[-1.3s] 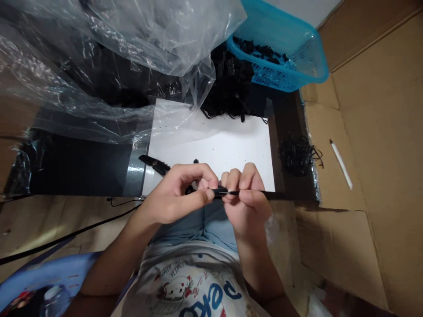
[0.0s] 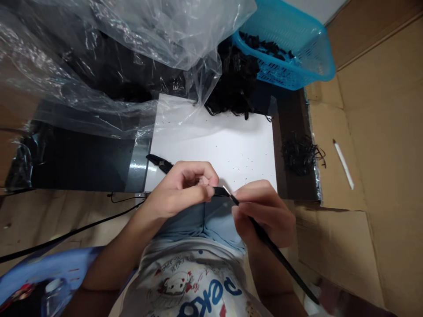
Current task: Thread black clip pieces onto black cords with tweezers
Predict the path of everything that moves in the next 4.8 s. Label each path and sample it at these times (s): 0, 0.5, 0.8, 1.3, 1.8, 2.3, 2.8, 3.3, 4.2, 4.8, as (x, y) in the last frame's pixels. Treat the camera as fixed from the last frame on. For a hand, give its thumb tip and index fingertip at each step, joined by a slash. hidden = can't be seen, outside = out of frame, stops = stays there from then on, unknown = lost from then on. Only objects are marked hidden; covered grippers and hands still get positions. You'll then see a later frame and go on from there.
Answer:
black tweezers: (267, 240) (270, 239) (264, 242) (266, 240) (262, 247) (271, 236) (269, 215) (264, 234) (277, 226) (275, 216)
black cords threaded with clips: (184, 180) (186, 183) (185, 185) (185, 186) (185, 184) (184, 183) (188, 190) (194, 181) (187, 187) (197, 189)
left hand: (216, 192)/(211, 194) (216, 187)/(211, 193) (214, 189)/(210, 195) (216, 191)/(211, 197) (217, 191)/(210, 197) (216, 191)/(212, 197) (215, 189)/(219, 189) (213, 197)/(217, 198) (214, 183)/(214, 194) (230, 186)/(228, 187)
right hand: (237, 208)/(236, 213) (240, 211)/(242, 216) (233, 212)/(230, 217) (233, 210)/(232, 216) (234, 210)/(230, 223) (240, 200)/(244, 200) (228, 193)/(233, 189) (228, 197)/(230, 197) (237, 192)/(241, 193) (238, 186)/(242, 184)

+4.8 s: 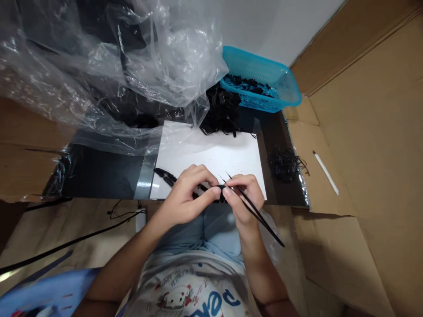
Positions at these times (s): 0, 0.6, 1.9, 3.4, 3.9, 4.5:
black tweezers: (254, 210) (254, 203) (269, 231) (272, 226) (264, 219) (256, 182)
black cords threaded with clips: (194, 192) (202, 187) (194, 191) (203, 199) stops
left hand: (219, 189)/(219, 191) (206, 163)/(206, 171) (224, 189)/(223, 193) (217, 182)/(212, 194) (220, 174)/(215, 183) (215, 179)/(209, 188)
right hand: (226, 189)/(228, 187) (231, 182)/(238, 178) (234, 201)/(238, 205) (245, 199)/(251, 204) (235, 193)/(239, 193) (222, 186)/(232, 192)

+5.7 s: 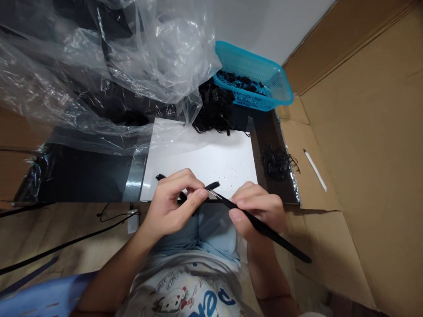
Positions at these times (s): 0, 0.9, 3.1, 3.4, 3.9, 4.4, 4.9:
black tweezers: (259, 226) (266, 240) hidden (266, 224) (245, 209) (252, 194) (259, 191)
black cords threaded with clips: (184, 196) (187, 203) (186, 206) (185, 203) (193, 213) (194, 210) (183, 198)
left hand: (207, 190)/(206, 201) (212, 199)/(212, 209) (213, 200)/(210, 213) (213, 205)/(206, 219) (211, 201)/(202, 218) (214, 197)/(205, 211) (202, 180)/(202, 195)
right hand: (232, 210)/(241, 209) (245, 223)/(254, 223) unknown

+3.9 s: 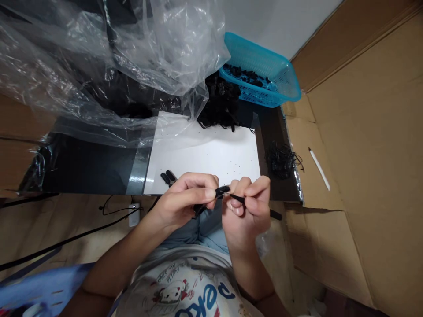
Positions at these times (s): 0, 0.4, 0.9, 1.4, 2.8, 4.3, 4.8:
black tweezers: (251, 204) (259, 190) (267, 186) (273, 233) hidden (271, 239) (284, 239)
black cords threaded with clips: (198, 206) (200, 204) (189, 191) (182, 190) (188, 187) (190, 207) (191, 206)
left hand: (218, 195)/(208, 212) (220, 191)/(210, 205) (209, 173)/(208, 189) (213, 183)/(211, 195) (212, 185)/(209, 202) (221, 198)/(211, 213) (219, 198)/(207, 214)
right hand: (242, 200)/(250, 202) (257, 188)/(263, 192) (280, 191)/(267, 182) (243, 214)/(252, 208) unknown

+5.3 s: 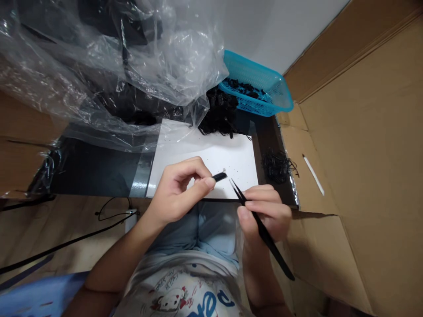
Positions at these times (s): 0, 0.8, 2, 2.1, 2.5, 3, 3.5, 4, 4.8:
black tweezers: (262, 229) (263, 189) (265, 209) (267, 209) (259, 213) (281, 195) (277, 193) (279, 201) (258, 216)
black cords threaded with clips: (193, 186) (197, 194) (215, 184) (217, 182) (210, 185) (217, 182) (207, 184) (203, 185) (192, 181)
left hand: (219, 181)/(212, 194) (223, 179)/(219, 187) (211, 167)/(210, 169) (213, 168)/(216, 168) (241, 184)/(252, 176) (223, 182)/(219, 170) (174, 174)/(171, 180) (174, 180)/(174, 182) (164, 191)/(159, 183)
right hand: (240, 205)/(248, 208) (233, 172)/(239, 168) (254, 189)/(256, 187) (257, 188)/(260, 186) (244, 189)/(251, 185) (264, 179)/(266, 179) (261, 176)/(264, 176) (264, 181)/(266, 180) (238, 195)/(240, 195)

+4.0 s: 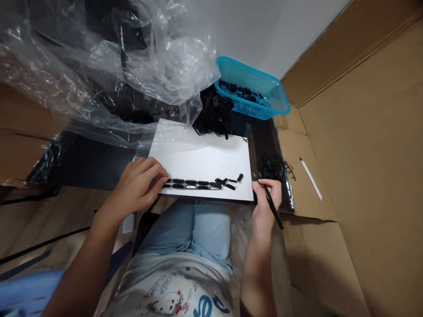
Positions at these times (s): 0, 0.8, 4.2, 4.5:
black tweezers: (270, 203) (247, 217) hidden (265, 233)
black cords threaded with clips: (195, 184) (183, 179) stops
left hand: (165, 177)/(165, 179) (155, 188)/(151, 180) (207, 246)/(209, 243) (219, 237)/(218, 239)
right hand: (256, 182)/(258, 181) (229, 195)/(232, 196) unknown

